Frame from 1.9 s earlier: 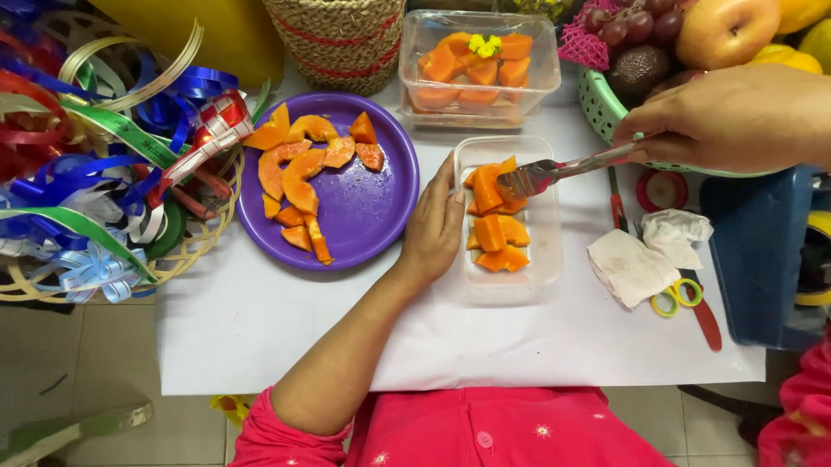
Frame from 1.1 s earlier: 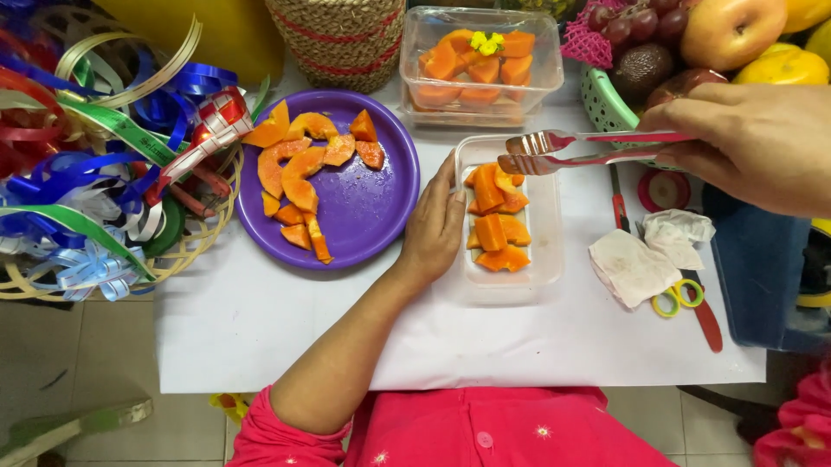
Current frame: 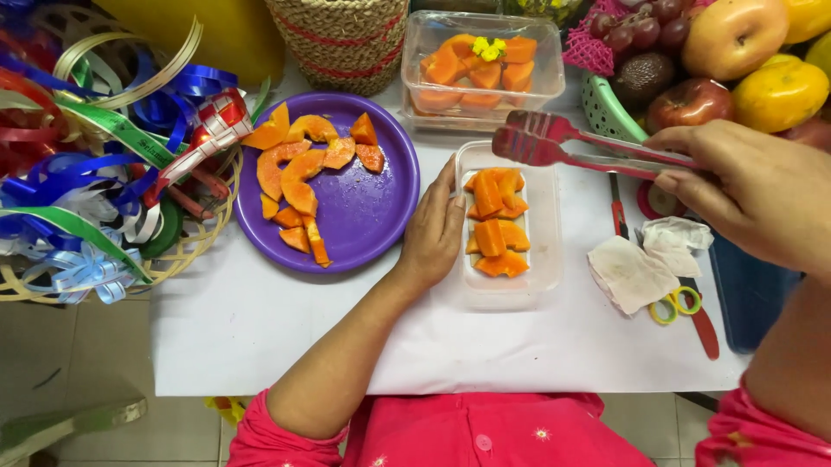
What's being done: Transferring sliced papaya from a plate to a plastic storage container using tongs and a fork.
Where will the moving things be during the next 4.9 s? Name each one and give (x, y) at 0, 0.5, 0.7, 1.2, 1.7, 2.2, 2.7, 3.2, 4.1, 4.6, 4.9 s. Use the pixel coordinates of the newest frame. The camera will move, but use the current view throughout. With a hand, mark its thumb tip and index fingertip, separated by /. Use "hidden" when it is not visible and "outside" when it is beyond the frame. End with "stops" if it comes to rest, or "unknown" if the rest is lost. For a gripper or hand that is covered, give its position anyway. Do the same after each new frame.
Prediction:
metal tongs: (600, 150) (597, 210) (582, 199) (580, 203) (482, 199) (368, 245) (407, 176) (388, 235) (395, 213) (432, 171) (429, 172)
long papaya slice: (316, 240) (316, 240) (316, 240) (316, 240) (316, 240) (308, 232) (332, 228) stops
left hand: (458, 200)/(451, 159) (459, 199)/(451, 159) (460, 198)/(452, 158) (459, 198)/(453, 158) (458, 201)/(456, 229) (461, 197)/(452, 171) (456, 200)/(462, 197) (461, 207)/(464, 173) (461, 212)/(457, 217) (465, 202)/(463, 183) (464, 203)/(463, 183)
right hand: (669, 178)/(650, 143) (644, 229)/(625, 194) (642, 210)/(620, 180) (647, 225)/(632, 189) (544, 229)/(526, 198) (423, 240)/(413, 243) (465, 198)/(463, 172) (407, 235)/(442, 229) (436, 214)/(450, 209) (453, 171)/(479, 166) (453, 171)/(469, 172)

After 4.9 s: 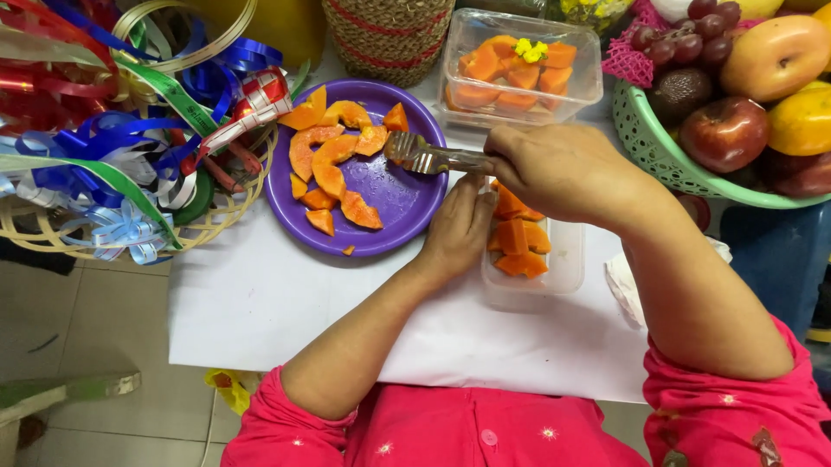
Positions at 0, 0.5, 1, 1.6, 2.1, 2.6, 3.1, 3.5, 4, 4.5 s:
metal tongs: (465, 160) (460, 138) (463, 138) (466, 145) (456, 142) (451, 136) (458, 137) (496, 149) (619, 247) (621, 244)
triangular papaya chunk: (396, 118) (396, 118) (396, 118) hidden hidden hidden hidden (412, 104) (537, 224) (534, 224)
left hand: (491, 195)/(491, 177) (490, 192)/(487, 160) (495, 191)/(494, 170) (490, 193)/(488, 163) (491, 194)/(488, 161) (489, 194)/(487, 155) (491, 195)/(488, 157) (488, 197)/(484, 164) (487, 195)/(483, 156) (486, 196)/(481, 156)
right hand: (490, 159)/(503, 163) (493, 148)/(504, 144) (496, 145)/(512, 143) (503, 148)/(513, 148) (476, 141)/(490, 144) (477, 144)/(474, 139) (489, 146)/(484, 146) (547, 171)/(530, 156) (683, 279)/(659, 252) (681, 259)/(660, 240)

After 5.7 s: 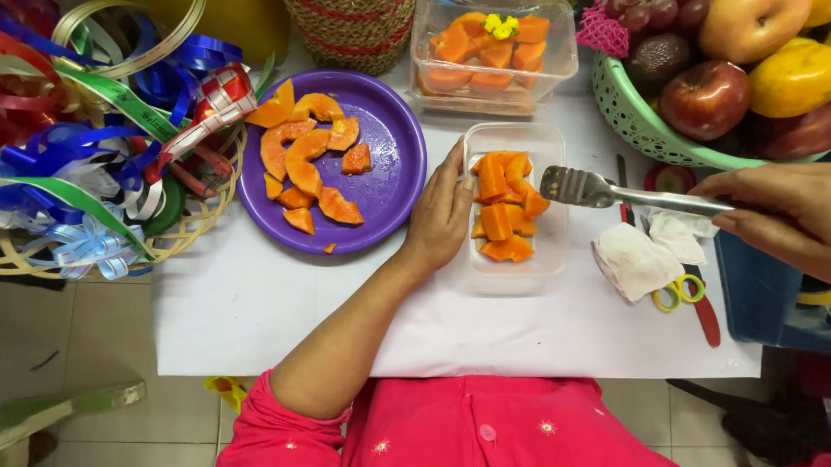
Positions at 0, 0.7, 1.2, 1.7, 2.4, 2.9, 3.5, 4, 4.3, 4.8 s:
metal tongs: (643, 197) (611, 203) (607, 203) (599, 200) (610, 206) (583, 157) (473, 217) (397, 230) (422, 181) (492, 114)
left hand: (468, 182)/(459, 141) (466, 182)/(458, 142) (466, 183)/(459, 142) (466, 183)/(459, 142) (464, 180)/(456, 139) (463, 181)/(456, 137) (476, 181)/(456, 138) (471, 180)/(458, 136) (464, 203)/(461, 131) (470, 179)/(462, 133)
right hand: (722, 220)/(693, 197) (652, 218)/(689, 236) (652, 221)/(674, 217) (648, 215)/(653, 198) (675, 243)/(649, 195) (619, 197)/(612, 169) (524, 238)/(510, 207) (431, 242)/(412, 218) (464, 213)/(453, 174) (556, 152)/(553, 129)

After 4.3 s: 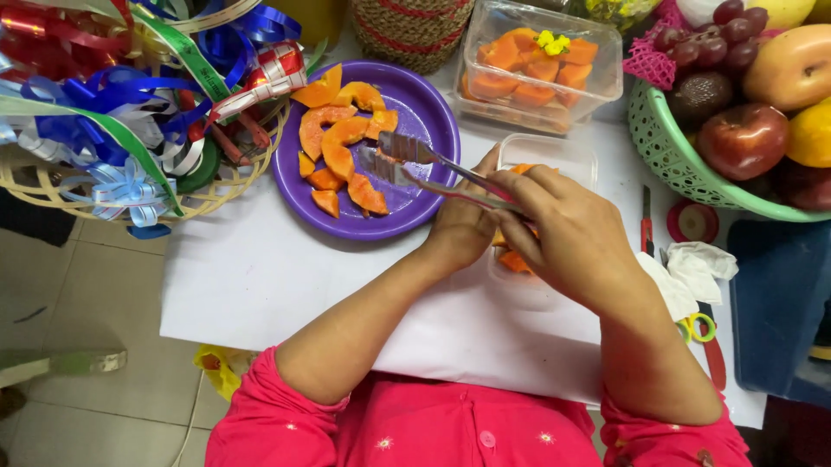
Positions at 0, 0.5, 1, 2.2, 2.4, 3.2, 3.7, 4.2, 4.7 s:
metal tongs: (461, 182) (542, 126) (492, 171) (440, 168) (446, 167) (639, 258) (634, 266) (644, 258) (651, 273)
small reddish papaya piece: (388, 154) (388, 154) (388, 154) (364, 161) (366, 160) (546, 241) (542, 257) stops
left hand: (499, 209)/(500, 142) (503, 189)/(500, 145) (499, 191)/(503, 166) (506, 191)/(508, 194) (512, 185)/(512, 203) (503, 189)/(501, 146) stops
right hand: (498, 219)/(492, 179) (601, 170)/(600, 148) (544, 192)/(535, 177) (475, 178)/(471, 160) (488, 176)/(477, 159) (714, 286)/(689, 262) (705, 283)/(679, 261) (710, 277)/(688, 256) (721, 306)/(697, 277)

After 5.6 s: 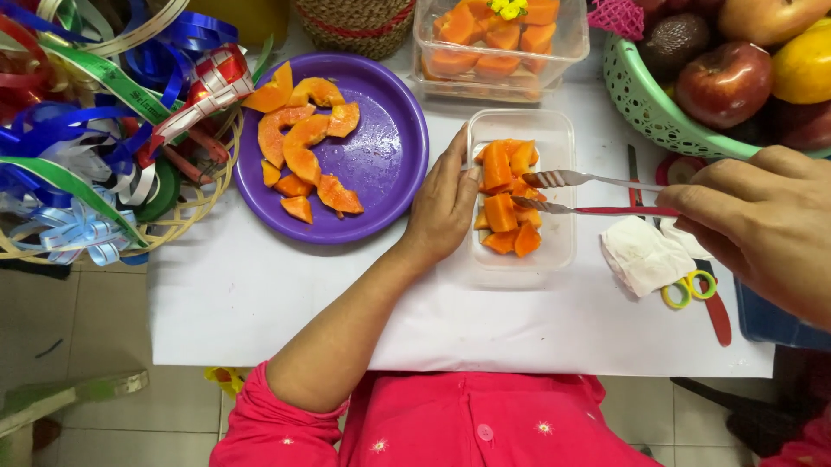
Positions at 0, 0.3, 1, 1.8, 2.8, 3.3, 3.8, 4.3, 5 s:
metal tongs: (613, 196) (625, 205) (617, 237) (640, 196) (622, 185) (595, 183) (581, 196) (579, 196) (638, 229)
right hand: (676, 221)/(660, 195) (707, 230)/(690, 204) (687, 258)/(662, 230) (724, 217)/(703, 190) (697, 205)/(684, 183) (665, 201)/(655, 180) (668, 261)/(659, 225) (668, 239)/(664, 233) (720, 256)/(702, 233)

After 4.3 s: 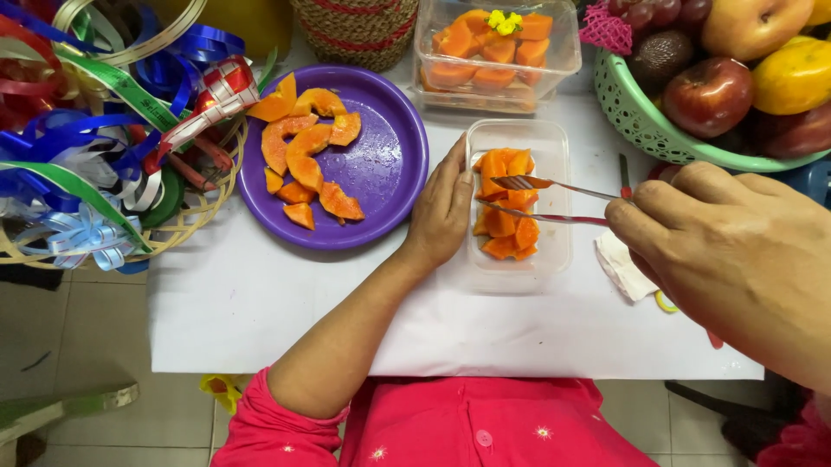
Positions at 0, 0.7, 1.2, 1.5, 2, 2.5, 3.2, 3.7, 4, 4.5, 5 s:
metal tongs: (571, 204) (628, 235) (628, 228) (627, 216) (623, 147) (633, 143) (706, 136) (709, 104) (679, 114) (650, 121) (630, 121)
right hand: (657, 244)/(652, 237) (706, 260)/(688, 239) (701, 252)/(682, 232) (707, 249)/(697, 224) (665, 200)/(679, 164) (681, 203)/(687, 174) outside/(830, 149) (786, 61)/(808, 58) (716, 64)/(749, 75) (684, 77)/(723, 77) (654, 80)/(697, 94)

